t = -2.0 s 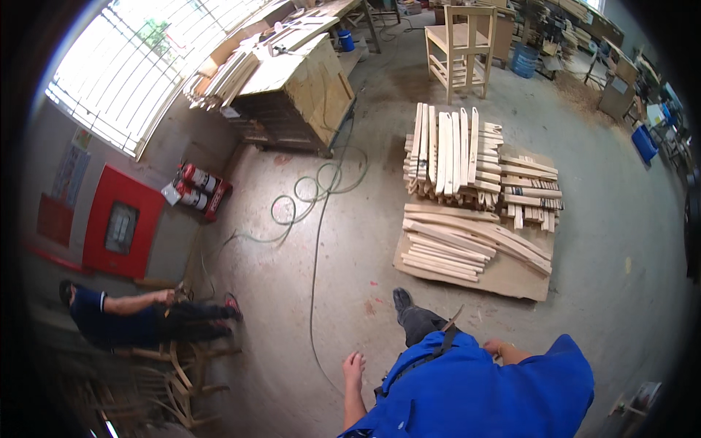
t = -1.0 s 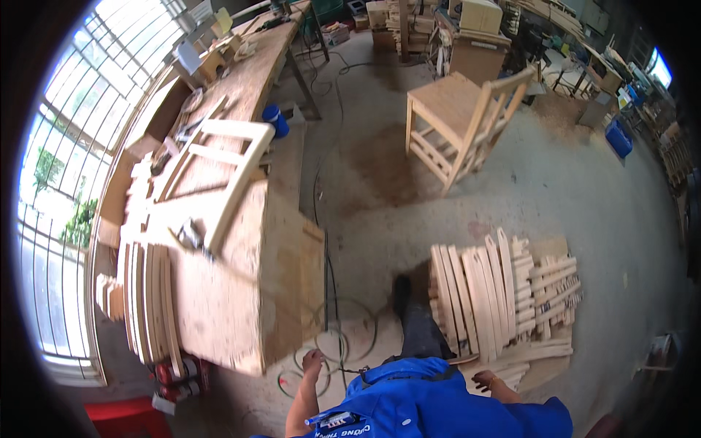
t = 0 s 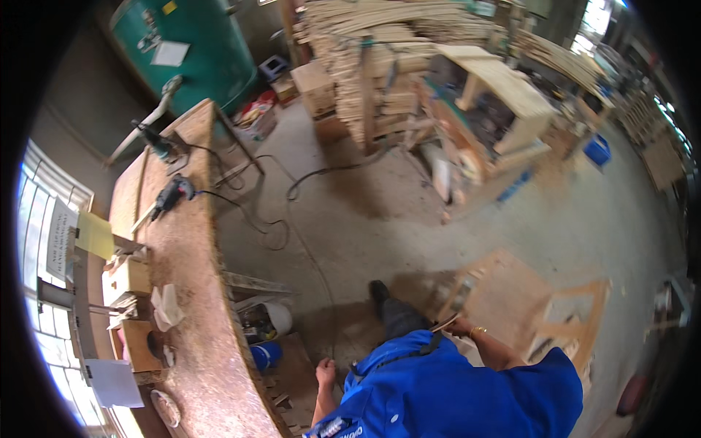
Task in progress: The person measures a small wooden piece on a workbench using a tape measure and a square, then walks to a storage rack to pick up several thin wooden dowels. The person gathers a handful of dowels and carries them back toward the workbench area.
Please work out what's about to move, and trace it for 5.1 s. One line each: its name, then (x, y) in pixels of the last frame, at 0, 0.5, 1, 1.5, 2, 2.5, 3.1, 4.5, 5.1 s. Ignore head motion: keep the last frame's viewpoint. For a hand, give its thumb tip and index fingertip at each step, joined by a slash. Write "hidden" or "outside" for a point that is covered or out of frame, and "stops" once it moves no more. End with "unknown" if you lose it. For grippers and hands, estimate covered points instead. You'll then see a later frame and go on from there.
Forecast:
left hand: (336, 354)/(333, 352) (293, 242)/(297, 247) (256, 122)/(258, 127) (255, 85)/(257, 89) (272, 46)/(273, 48) (320, 2)/(324, 3) (335, 18)/(338, 21) (331, 17)/(338, 20) (330, 13)/(334, 14)
right hand: (447, 327)/(447, 324) (364, 150)/(366, 150) (347, 138)/(351, 143) (313, 74)/(318, 79) (304, 81)/(306, 85) (305, 69)/(307, 74) (300, 68)/(302, 71) (306, 66)/(309, 71) (308, 67)/(312, 72)

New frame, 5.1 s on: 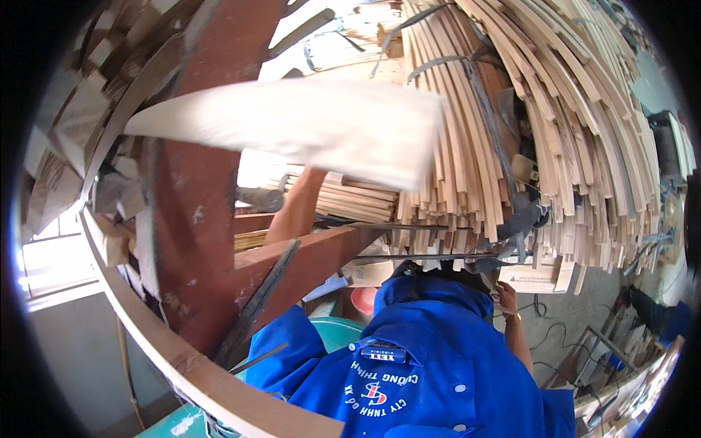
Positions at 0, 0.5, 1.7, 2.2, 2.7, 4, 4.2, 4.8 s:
handful of thin wooden dowels: hidden hidden hidden hidden (362, 141) (443, 190) (502, 246) (489, 259)
left hand: (372, 168)/(377, 158) (371, 154)/(376, 138) (358, 140)/(365, 132) (372, 150)/(379, 142) (396, 142)/(393, 133) (398, 122)/(410, 114) (338, 165)/(342, 161) (326, 149)/(332, 139)
right hand: (495, 285)/(496, 278) (494, 285)/(493, 280) (492, 288)/(493, 282) (495, 283)/(496, 277) (493, 288)/(494, 282) (464, 280)/(469, 242) (497, 300)/(495, 285) (493, 288)/(495, 275)

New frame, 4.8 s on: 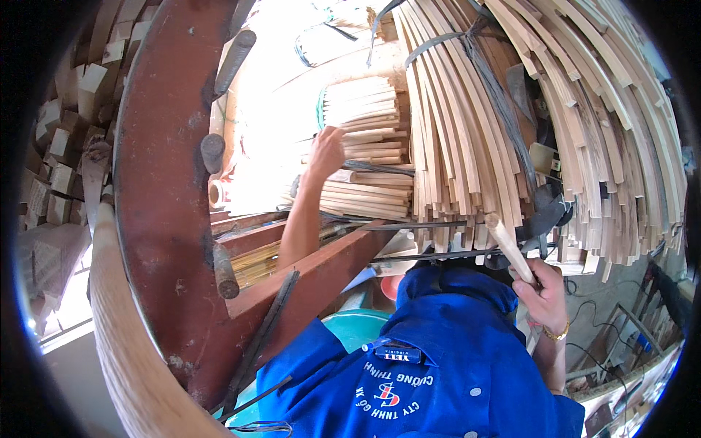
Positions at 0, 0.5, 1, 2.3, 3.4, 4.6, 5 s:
handful of thin wooden dowels: (513, 254) (517, 250) (525, 256) (517, 249) (513, 260) (486, 262) (460, 220)
dowel bundle tied with a black strap: (346, 148) (349, 146) (347, 143) (311, 95) (322, 80) (335, 69) (335, 69)
left hand: (340, 142)/(346, 130) (341, 142)/(334, 156) (323, 139)/(330, 150) (287, 57)/(287, 76) (314, 100)/(312, 83) (302, 127)/(300, 132) (310, 158)/(316, 164)
right hand: (515, 286)/(519, 271) (515, 283)/(516, 268) (521, 286)/(523, 272) (516, 286)/(520, 271) (513, 294)/(517, 280) (491, 293)/(494, 275) (453, 266)/(446, 250)

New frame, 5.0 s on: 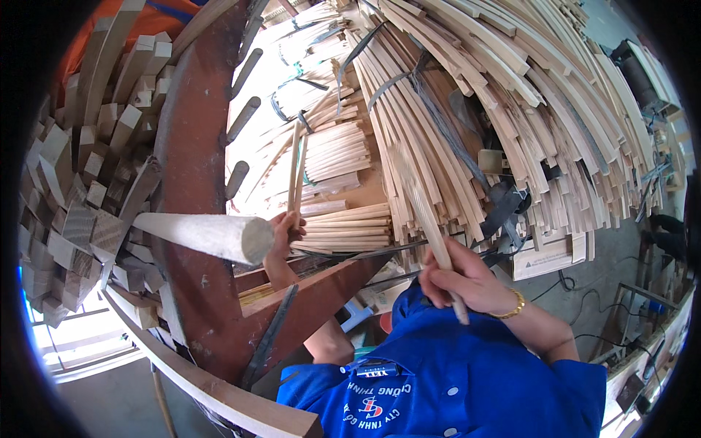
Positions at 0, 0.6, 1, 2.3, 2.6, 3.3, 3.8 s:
handful of thin wooden dowels: (430, 233) (377, 192) (456, 225) (394, 193) (467, 222) (496, 231) (501, 232)
left hand: (291, 209)/(298, 214) (281, 160)/(286, 161) (272, 149)/(268, 142) (293, 153)/(293, 149) (308, 135)/(296, 123) (294, 144)/(293, 140) (300, 153)/(294, 151)
right hand: (433, 273)/(424, 263) (368, 229)/(378, 207) (446, 286)/(452, 252) (383, 250)/(395, 207) (446, 293)/(460, 247) (472, 294)/(480, 251) (474, 294)/(481, 259)

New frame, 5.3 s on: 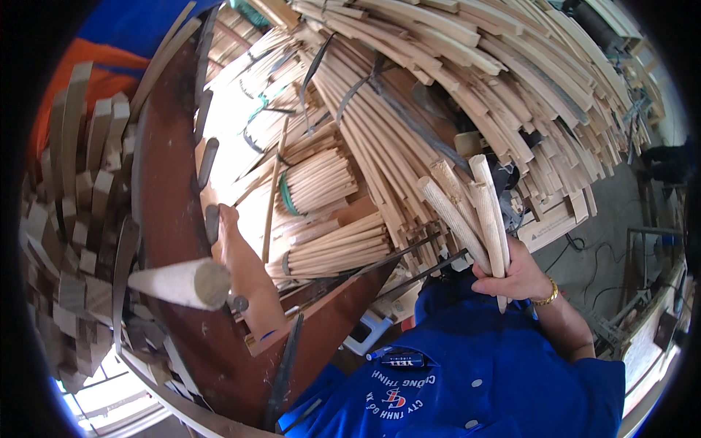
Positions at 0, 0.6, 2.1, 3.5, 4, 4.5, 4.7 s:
handful of thin wooden dowels: (475, 224) (477, 228) (647, 209) (676, 191) (673, 128) hidden hidden
wooden dowel with a dark mark: hidden (231, 189) (620, 179) (675, 164) (665, 107) hidden hidden
left hand: (255, 205)/(257, 209) (266, 208)/(269, 218) (620, 248)/(618, 242) (673, 201)/(672, 190) (672, 143)/(669, 132) unknown
right hand: (472, 290)/(470, 243) (476, 293)/(471, 253) (644, 226)/(640, 204) (679, 208)/(679, 208) unknown

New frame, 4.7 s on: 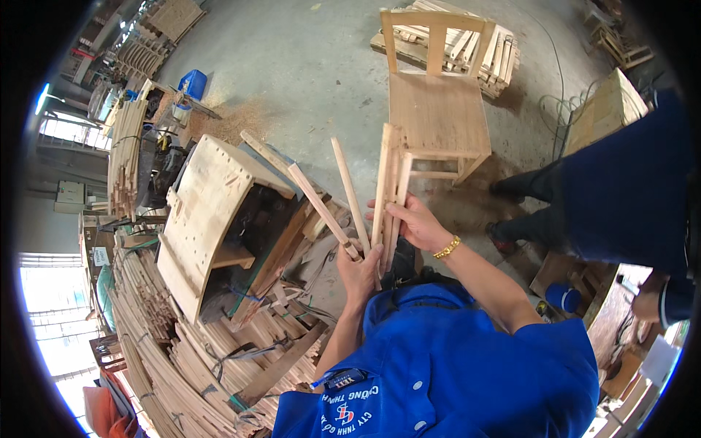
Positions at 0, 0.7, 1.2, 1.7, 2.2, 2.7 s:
handful of thin wooden dowels: (386, 203) (320, 110) (297, 68) (287, 21) (267, 6) outside
wooden dowel with a dark mark: (323, 210) (306, 112) (266, 80) (278, 26) (263, 8) outside
left hand: (378, 245)/(363, 247) (319, 142)/(314, 136) (280, 89)/(281, 92) (275, 37)/(278, 37) (256, 16)/(257, 18) (249, 5)/(251, 6)
right hand: (391, 204)/(382, 191) (316, 101)/(315, 103) (297, 62)/(292, 65) (287, 20)/(284, 21) (265, 3)/(266, 5) outside

